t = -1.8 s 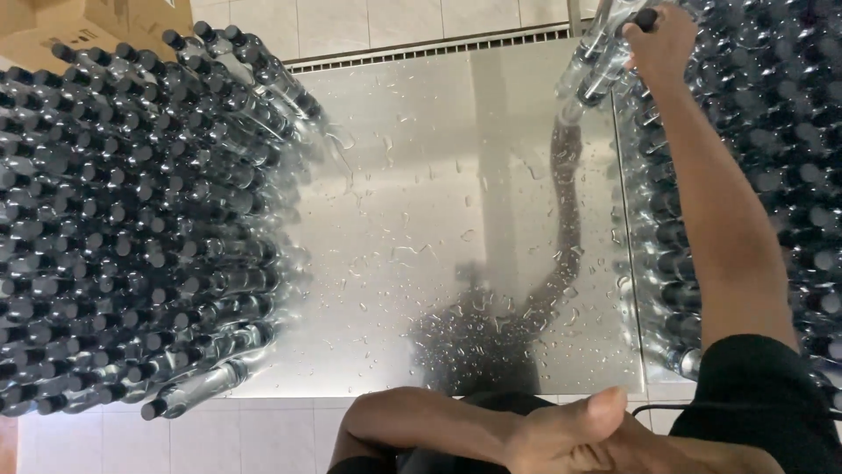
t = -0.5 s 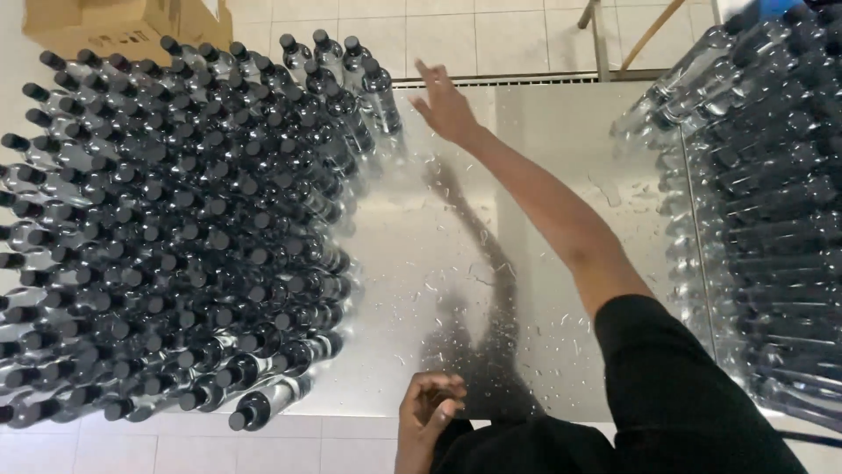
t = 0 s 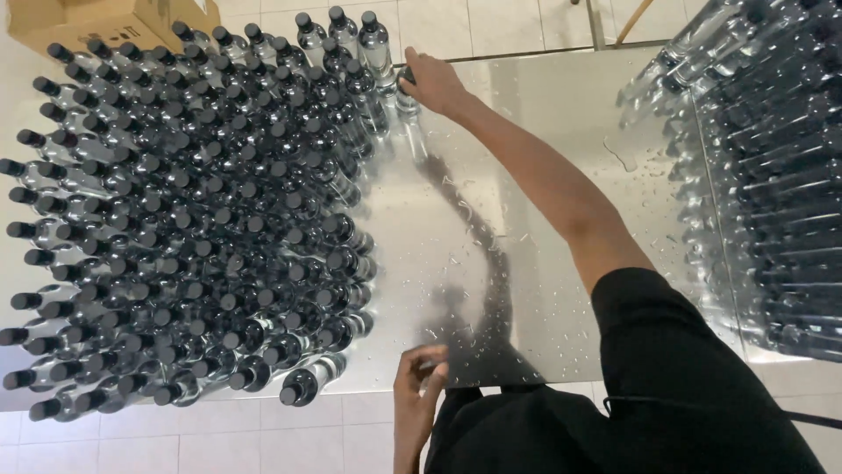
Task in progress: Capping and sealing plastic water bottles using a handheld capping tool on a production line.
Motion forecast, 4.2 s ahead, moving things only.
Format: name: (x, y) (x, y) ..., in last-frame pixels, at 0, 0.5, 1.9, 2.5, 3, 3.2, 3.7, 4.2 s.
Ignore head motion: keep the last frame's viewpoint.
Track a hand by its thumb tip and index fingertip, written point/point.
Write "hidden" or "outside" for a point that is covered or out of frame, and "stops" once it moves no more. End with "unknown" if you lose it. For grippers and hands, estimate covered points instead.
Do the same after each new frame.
clear water bottle with black cap: (408, 97) (498, 293) (500, 318) (496, 350) (517, 318) (514, 310) (497, 306) (472, 308)
left hand: (445, 365)/(436, 351) (522, 318)/(479, 262) (517, 329)/(516, 319) (510, 394)/(509, 384) (521, 357)/(510, 318) (532, 355)/(520, 314) (521, 350)/(512, 307) (492, 320)/(485, 308)
right hand: (399, 83)/(408, 72) (493, 255)/(502, 248) (542, 269)/(531, 258) (547, 322)/(534, 298) (550, 280)/(586, 313) (569, 260)/(585, 292) (560, 297)/(556, 261) (546, 287)/(548, 267)

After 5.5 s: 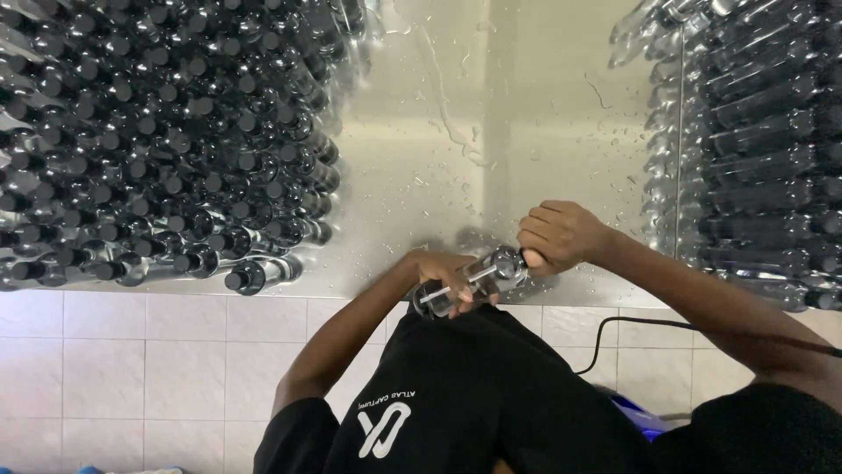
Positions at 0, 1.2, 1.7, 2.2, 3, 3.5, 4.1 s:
clear water bottle with black cap: (474, 280) (689, 60) (686, 36) (683, 12) hidden hidden hidden
clear water bottle with black cap: hidden hidden hidden hidden hidden (401, 147) (441, 214)
left hand: (481, 301)/(482, 300) (525, 225)/(521, 175) (492, 253)/(476, 216) (482, 258)/(469, 222) (397, 252)/(395, 234) (417, 196)/(366, 140) (456, 215)/(450, 210)
right hand: (524, 256)/(535, 245) (715, 23)/(728, 27) unknown

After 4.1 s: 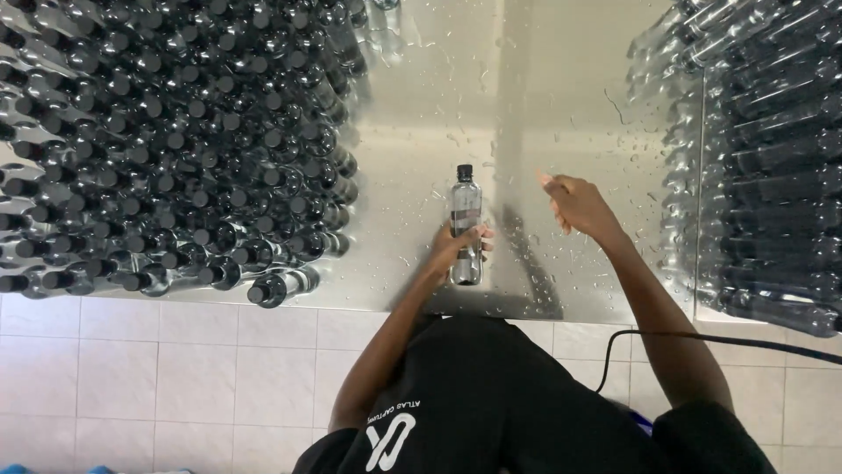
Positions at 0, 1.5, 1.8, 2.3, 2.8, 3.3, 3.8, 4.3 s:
clear water bottle with black cap: (466, 226) (479, 257) (489, 275) (511, 291) (568, 233) (692, 115) (728, 57) hidden
left hand: (482, 228)/(475, 222) (492, 281)/(493, 245) (485, 302)/(499, 287) (508, 315)/(529, 290) (555, 243)/(587, 219) (608, 206)/(608, 153) (520, 253)/(503, 218) (500, 261)/(490, 227)
right hand: (544, 184)/(544, 186) (516, 216)/(528, 216) (535, 254)/(543, 240) (570, 260)/(571, 256) (615, 229)/(624, 246) (712, 86)/(724, 90) (760, 24)/(770, 18) (685, 44)/(710, 19)

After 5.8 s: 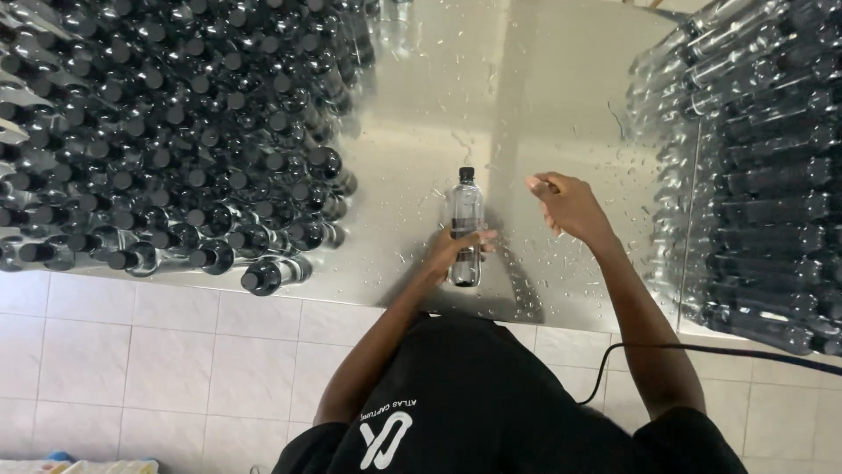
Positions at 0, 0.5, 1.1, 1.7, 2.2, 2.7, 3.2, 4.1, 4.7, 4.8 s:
clear water bottle with black cap: (466, 228) (473, 233) (485, 248) (463, 239) (466, 258) (495, 257) (518, 293) (637, 214) (722, 120) (729, 117)
left hand: (481, 235)/(481, 227) (490, 239)/(491, 236) (489, 276)/(497, 250) (477, 254)/(483, 247) (470, 280)/(483, 266) (494, 285)/(497, 271) (503, 317)/(529, 321) (606, 239)/(622, 193) (523, 267)/(515, 226) (514, 272)/(506, 234)
right hand: (530, 185)/(533, 183) (535, 209)/(533, 206) (521, 206)/(511, 189) (527, 209)/(529, 187) (507, 221)/(501, 203) (541, 216)/(562, 247) (570, 294)/(570, 264) (684, 202)/(677, 203) (753, 100)/(761, 107) (758, 96)/(767, 101)

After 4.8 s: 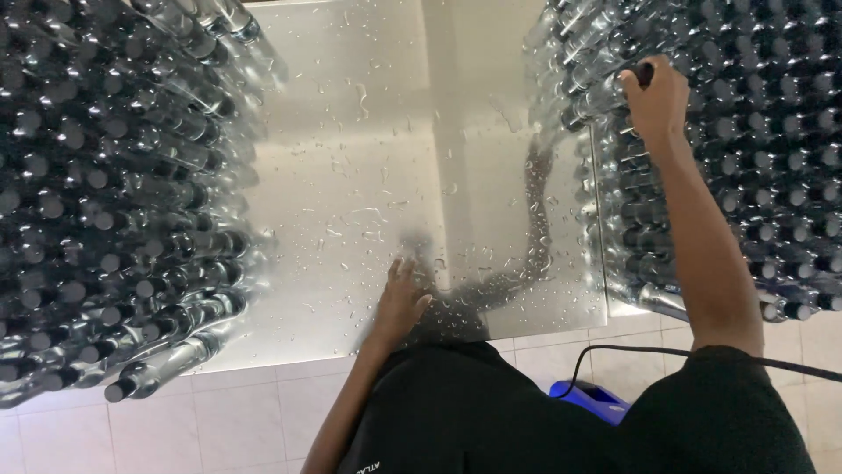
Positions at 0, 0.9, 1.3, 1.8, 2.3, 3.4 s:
clear water bottle with black cap: (205, 242) (205, 242) (211, 233) (318, 276) (360, 272) (411, 277)
left hand: (429, 297)/(414, 260) (346, 322)/(326, 292) (294, 322)/(261, 299) (331, 318)/(303, 265) (366, 279)/(369, 269) (391, 306)/(396, 270)
right hand: (625, 72)/(637, 74) (329, 203)/(325, 159) (200, 267)/(162, 219) (281, 301)/(280, 224) (422, 272)/(459, 235) (441, 258)/(464, 288)

